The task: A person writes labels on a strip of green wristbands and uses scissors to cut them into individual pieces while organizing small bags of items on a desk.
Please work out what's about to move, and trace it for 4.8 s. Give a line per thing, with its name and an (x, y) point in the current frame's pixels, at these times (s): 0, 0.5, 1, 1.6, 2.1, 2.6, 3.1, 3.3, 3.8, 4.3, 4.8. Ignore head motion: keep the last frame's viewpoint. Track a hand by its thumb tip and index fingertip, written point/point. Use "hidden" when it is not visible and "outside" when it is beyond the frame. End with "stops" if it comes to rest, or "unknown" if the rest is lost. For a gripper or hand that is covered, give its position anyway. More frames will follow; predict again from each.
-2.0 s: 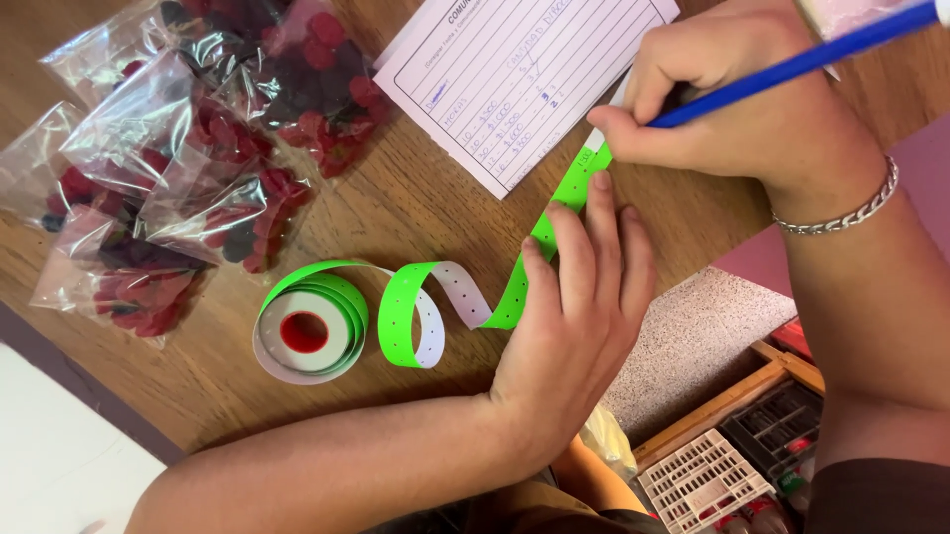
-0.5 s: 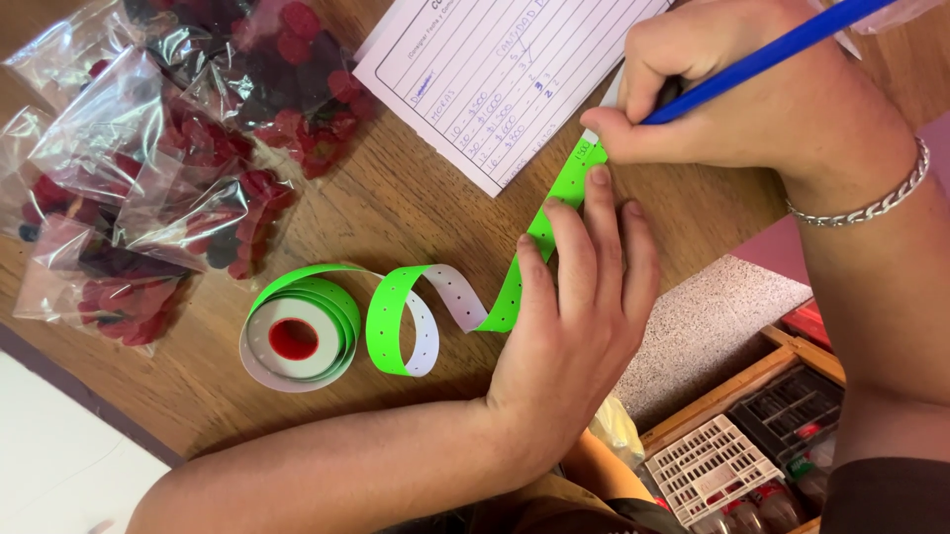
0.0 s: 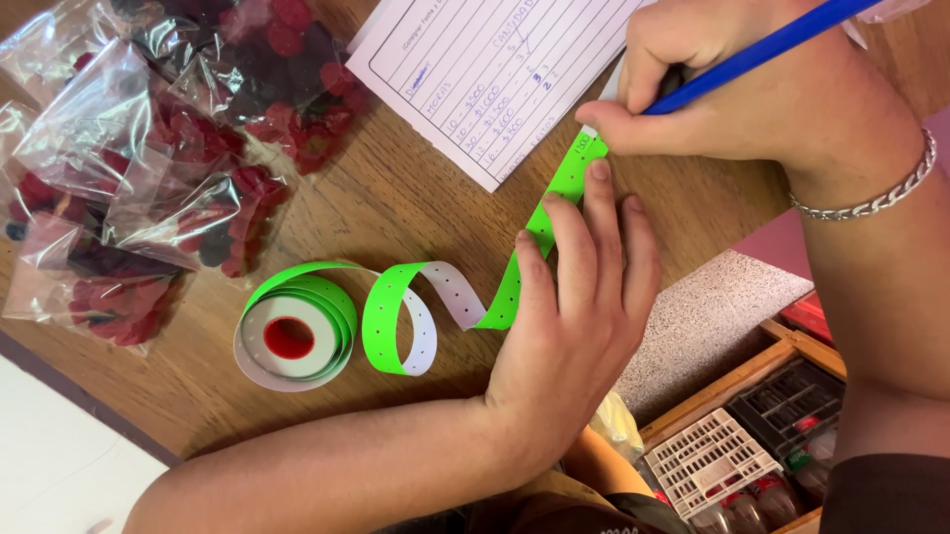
blue pen with white cap: (779, 44) (778, 44) (793, 24) (782, 34) (785, 31) (776, 38) outside outside outside outside outside
left hand: (628, 262)/(626, 199) (629, 263)/(625, 199) (627, 262)/(627, 199) (628, 265)/(629, 198) (631, 262)/(629, 198) (629, 260)/(629, 199) (624, 261)/(627, 203) (626, 258)/(625, 197) (657, 296)/(634, 197) (656, 290)/(642, 184) (651, 286)/(637, 185)
right hand: (580, 112)/(649, 116) (578, 116)/(647, 118) (586, 101)/(651, 106) (588, 94)/(653, 108) (585, 98)/(651, 102) (586, 97)/(650, 109) outside outside outside outside (547, 2)/outside

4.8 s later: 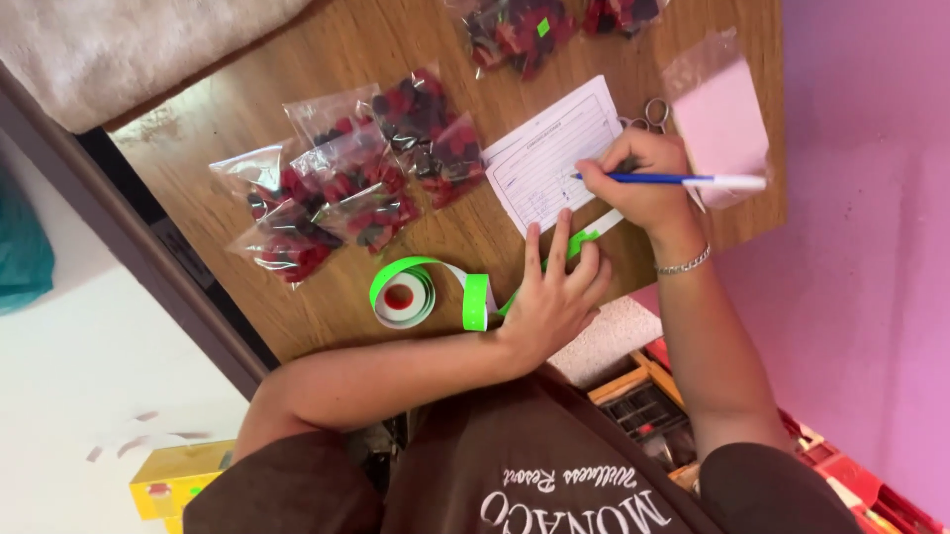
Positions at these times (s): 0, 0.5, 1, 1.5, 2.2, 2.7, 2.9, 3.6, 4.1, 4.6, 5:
blue pen with white cap: (671, 179) (661, 176) (727, 182) (661, 191) (659, 215) stops
roll of green label strip: (402, 294) (402, 294) (402, 294) (422, 302) (467, 370) (449, 376) (434, 359) (425, 355) (431, 373) (470, 389) (470, 389)
left hand: (592, 308)/(602, 257) (593, 307)/(600, 258) (594, 317)/(606, 259) (554, 287)/(575, 255) (588, 334)/(573, 310) (566, 350)/(580, 333) (543, 363)/(559, 339) (535, 354)/(558, 319) (540, 353)/(559, 317) (478, 234)/(458, 209) (445, 148)/(408, 155)
right hand: (582, 162)/(606, 167) (578, 166)/(601, 177) (657, 129)/(662, 168) (650, 235)/(659, 218) (630, 337)/(630, 324) (574, 344)/(574, 331) (559, 335)/(556, 325) (548, 322)/(545, 307) (558, 320)/(554, 310) (610, 275)/(607, 257) (599, 297)/(599, 287)

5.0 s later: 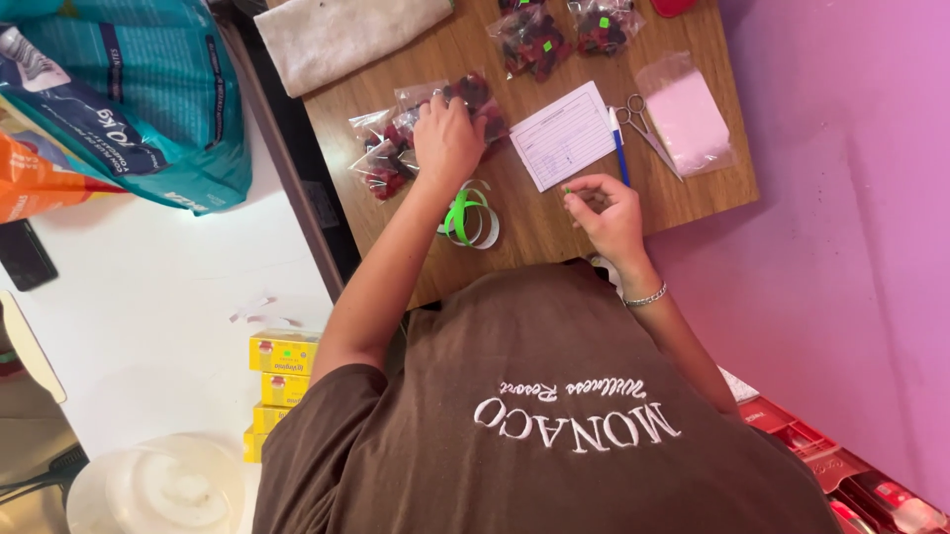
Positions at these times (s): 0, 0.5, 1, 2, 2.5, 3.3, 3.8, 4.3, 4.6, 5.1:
roll of green label strip: (465, 218) (465, 218) (465, 218) (465, 218) (465, 218) (472, 219) (485, 220) stops
white paper notepad: (564, 135) (564, 135) (570, 130) (579, 149) stops
clear bag of red and black gummies: (491, 125) (492, 147) (507, 164) (523, 170) (521, 145) (511, 138) stops
left hand: (481, 117)/(458, 120) (484, 136)/(473, 138) (499, 154)/(494, 153) (519, 162)/(509, 150) (461, 165)/(448, 160) (497, 200)/(486, 176) (487, 208)/(491, 168) (490, 212)/(491, 173) (492, 212)/(487, 174) (496, 213)/(493, 181)
right hand: (566, 196)/(567, 190) (557, 197)/(559, 185) (524, 171)/(519, 170) (528, 171)/(531, 144) (520, 150)/(523, 122) (522, 160)/(516, 144) (500, 201)/(499, 185) (503, 196)/(500, 187) (502, 196)/(500, 189) (505, 202)/(504, 195)

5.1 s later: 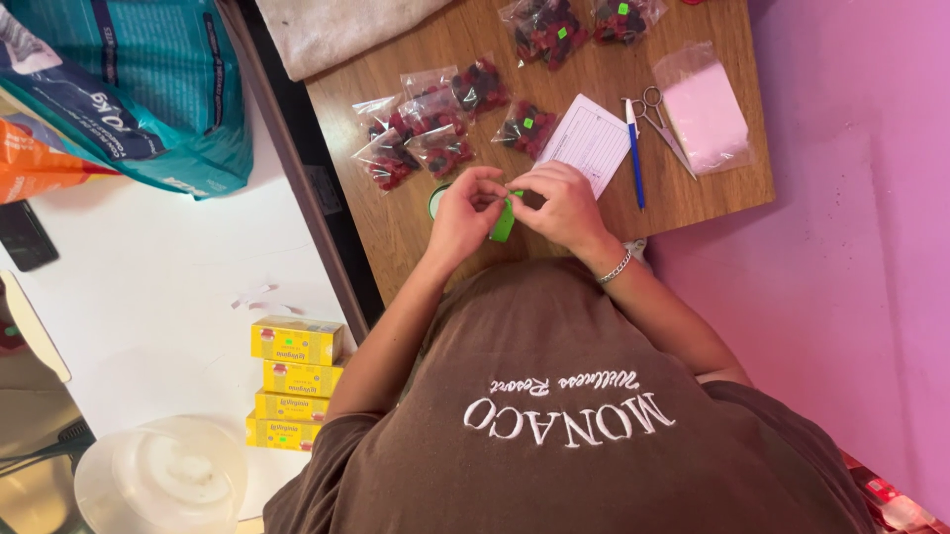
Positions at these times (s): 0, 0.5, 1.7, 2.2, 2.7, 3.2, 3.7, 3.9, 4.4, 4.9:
roll of green label strip: (490, 215) (490, 215) (466, 196) (485, 204) (493, 205) (475, 204) stops
clear bag of red and black gummies: (477, 85) (477, 85) (477, 85) (477, 85) (477, 85) (480, 82) (494, 77) (514, 86) (519, 121) (525, 125)
left hand: (503, 207)/(501, 173) (509, 204)/(508, 178) (461, 158)/(450, 152) (494, 186)/(491, 155) (503, 186)/(501, 160) (466, 62)/(451, 66) (487, 70)/(483, 72) (494, 63)/(490, 69) (511, 103)/(517, 109) (511, 119)/(523, 120)
right hand: (512, 196)/(511, 189) (511, 192)/(510, 187) (544, 171)/(544, 168) (507, 169)/(502, 157) (513, 170)/(512, 163) (550, 158)/(548, 161) (569, 152)/(570, 146) (556, 141)/(558, 138) (546, 135)/(546, 129) (545, 137)/(546, 133)

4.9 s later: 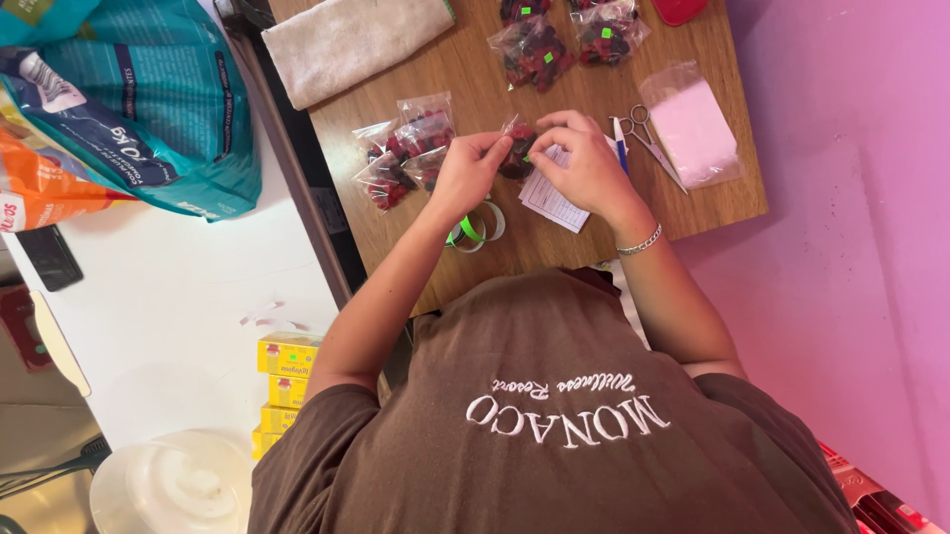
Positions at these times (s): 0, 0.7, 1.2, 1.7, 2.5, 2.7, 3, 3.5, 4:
roll of green label strip: (469, 227) (469, 227) (469, 227) (469, 227) (469, 227) (475, 224) (482, 217) (485, 238) (506, 261)
metal scissors: (650, 144) (650, 144) (650, 144) (650, 144) (650, 144) (647, 159) (649, 161) (685, 164) (584, 217)
clear bag of red and black gummies: (518, 148) (523, 153) (510, 143) (479, 90) stops
left hand: (506, 142)/(518, 143) (516, 166)/(530, 156) (495, 148)/(486, 123) (476, 103)/(469, 70) (518, 203)/(498, 165) (480, 213)/(448, 183) (492, 217)/(472, 179) (507, 226)/(511, 225) (522, 241)/(511, 245)
right hand: (537, 159)/(537, 155) (529, 181)/(540, 124) (543, 163)/(545, 133) (563, 179)/(558, 175) (647, 179)/(651, 158) (649, 182)/(659, 155) (648, 179)/(656, 165) (665, 174)/(668, 165) (547, 236)/(582, 232)

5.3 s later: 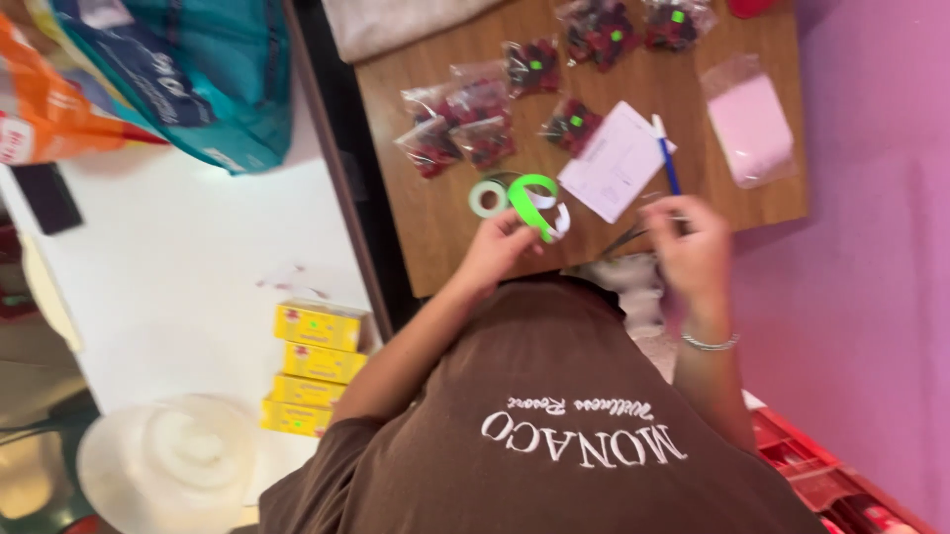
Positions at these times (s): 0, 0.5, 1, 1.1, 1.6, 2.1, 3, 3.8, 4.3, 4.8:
roll of green label strip: (505, 199) (486, 193) (505, 192) (512, 192) (531, 192) (541, 200) (551, 207) (539, 214) (541, 218) (546, 217)
metal scissors: (635, 233) (558, 125) (589, 92) (620, 112) (674, 176) (664, 258) (609, 249) stops
left hand: (540, 227)/(542, 227) (524, 243)/(525, 240) (554, 222)/(550, 217) (550, 218)/(549, 214) (541, 195)/(543, 196) (554, 193)/(554, 185) (563, 201)/(562, 195) (559, 209)/(555, 202) stops
right hand: (645, 210)/(646, 212) (589, 140)/(596, 142) (586, 153)/(581, 138) (583, 176)/(588, 169) (660, 203)/(639, 188) (648, 270)/(624, 260) (610, 283)/(600, 258) stops

